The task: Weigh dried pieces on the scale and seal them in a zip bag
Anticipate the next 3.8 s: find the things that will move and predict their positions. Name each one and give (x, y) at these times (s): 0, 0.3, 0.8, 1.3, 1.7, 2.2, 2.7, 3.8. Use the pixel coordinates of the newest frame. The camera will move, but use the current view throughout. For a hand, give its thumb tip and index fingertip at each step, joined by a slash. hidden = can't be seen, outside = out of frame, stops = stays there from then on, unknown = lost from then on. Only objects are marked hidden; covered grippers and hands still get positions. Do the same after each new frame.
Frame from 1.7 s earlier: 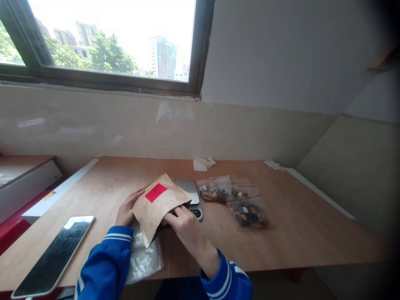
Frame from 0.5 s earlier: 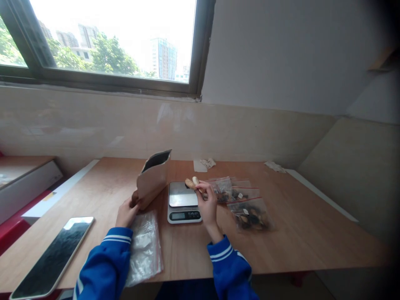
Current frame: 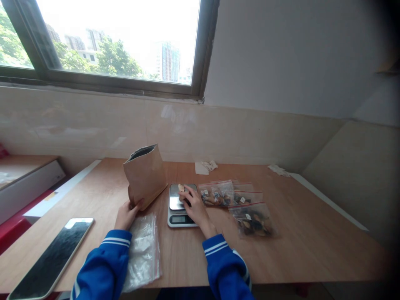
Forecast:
brown paper pouch with red label: (146, 176) (146, 176) (146, 177) (147, 177) (147, 177) (148, 178) (147, 177) (152, 183)
handful of dried brown pieces: (183, 191) (182, 193) (184, 198) (184, 202) stops
right hand: (187, 201)/(179, 193) (185, 205)/(177, 197) (190, 201)/(184, 196) (193, 200)/(187, 192) (194, 200)/(189, 196) (195, 200)/(193, 190) (196, 200)/(193, 197) (204, 200)/(197, 198)

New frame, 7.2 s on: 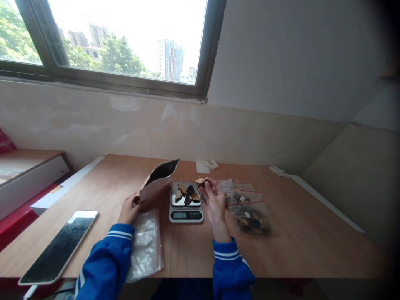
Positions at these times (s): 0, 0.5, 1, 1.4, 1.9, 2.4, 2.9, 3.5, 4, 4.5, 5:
brown paper pouch with red label: (157, 182) (156, 184) (156, 184) (156, 184) (156, 184) (156, 184) (156, 183) (156, 183) (156, 183) (156, 182) (149, 175)
handful of dried brown pieces: (202, 182) (198, 186) (201, 183) (200, 186) (207, 189) (209, 186) (198, 185) (183, 198) stops
right hand: (207, 183)/(207, 180) (199, 183)/(200, 184) (203, 181)/(203, 184) (200, 181)/(200, 185) (211, 179)/(205, 186) (215, 181)/(210, 184) (193, 187)/(197, 183) (177, 203)/(181, 200) (178, 200)/(182, 199) (192, 190)/(186, 194) (195, 189)/(189, 194)

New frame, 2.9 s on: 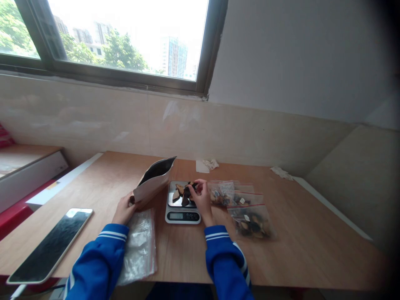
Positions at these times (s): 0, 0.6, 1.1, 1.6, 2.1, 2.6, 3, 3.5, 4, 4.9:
brown paper pouch with red label: (153, 182) (153, 181) (153, 182) (154, 181) (146, 174) (139, 171) stops
handful of dried brown pieces: (194, 186) (179, 199) (178, 199) (176, 197) (176, 197) (176, 197) (176, 197) (176, 197) (176, 197) hidden
clear zip bag with red seal: (139, 244) (139, 244) (139, 244) (139, 244) (139, 244) (139, 244) (137, 246) (150, 228) (154, 207) (153, 200)
left hand: (140, 201)/(141, 194) (140, 201)/(141, 195) (140, 201)/(140, 195) (140, 201)/(140, 195) (139, 196)/(137, 197) (130, 194)/(121, 185) (139, 221)/(141, 212) (154, 227)/(157, 214) (142, 203)/(144, 195) (143, 196)/(142, 191)
right hand: (190, 187)/(195, 183) (173, 203)/(178, 200) (174, 200)/(179, 199) (189, 191)/(184, 194) (192, 190)/(187, 194) (199, 191)/(192, 196) (202, 199)/(195, 205) (172, 225)/(172, 218) (186, 207)/(182, 203) (181, 195)/(184, 189)

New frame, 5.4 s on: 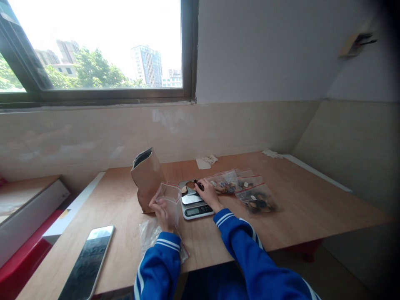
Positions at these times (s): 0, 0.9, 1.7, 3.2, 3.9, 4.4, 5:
handful of dried brown pieces: (193, 186) (184, 186) (184, 187) (184, 184) (168, 189) hidden hidden
right hand: (197, 184)/(196, 186) (179, 188)/(177, 188) (189, 168)/(181, 178) (182, 181)/(184, 187) (166, 174)/(164, 182) (193, 190)/(193, 184) (189, 181)/(186, 178)

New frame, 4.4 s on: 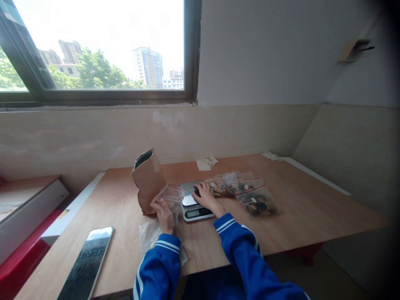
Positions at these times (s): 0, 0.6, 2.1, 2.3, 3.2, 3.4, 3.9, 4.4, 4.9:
handful of dried brown pieces: hidden hidden (193, 214) (193, 218) (193, 220) (194, 220) (198, 220) (200, 219) (202, 221)
clear zip bag with red seal: (171, 205) (172, 205) (193, 211) (193, 212) (195, 216) (196, 216) (200, 216) (202, 216) (205, 218)
left hand: (161, 200)/(159, 198) (163, 200)/(161, 197) (179, 202)/(182, 203) (182, 205)/(183, 205) (177, 204)/(181, 207) (177, 201)/(178, 207) (178, 203)/(179, 206) (183, 204)/(182, 206) (186, 207)/(185, 210)
right hand: (193, 192)/(194, 185) (190, 183)/(187, 179) (207, 204)/(203, 200) (204, 205)/(195, 201) (218, 205)/(209, 203) (219, 205)/(210, 204) (223, 206)/(217, 205) (225, 206)/(219, 207) (229, 206)/(223, 209)

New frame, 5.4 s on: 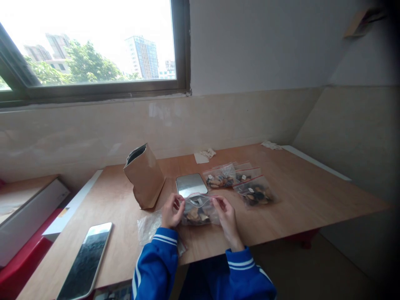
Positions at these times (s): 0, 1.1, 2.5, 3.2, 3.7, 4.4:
left hand: (184, 202)/(183, 202) (185, 200)/(185, 200) (188, 201)/(187, 201) (188, 202)/(189, 203) (191, 204)/(190, 205) (192, 207)/(192, 205)
right hand: (214, 200)/(213, 199) (212, 201)/(209, 197) (206, 203)/(205, 200) (208, 203)/(207, 202) (202, 206)/(202, 206) (198, 208)/(197, 207)

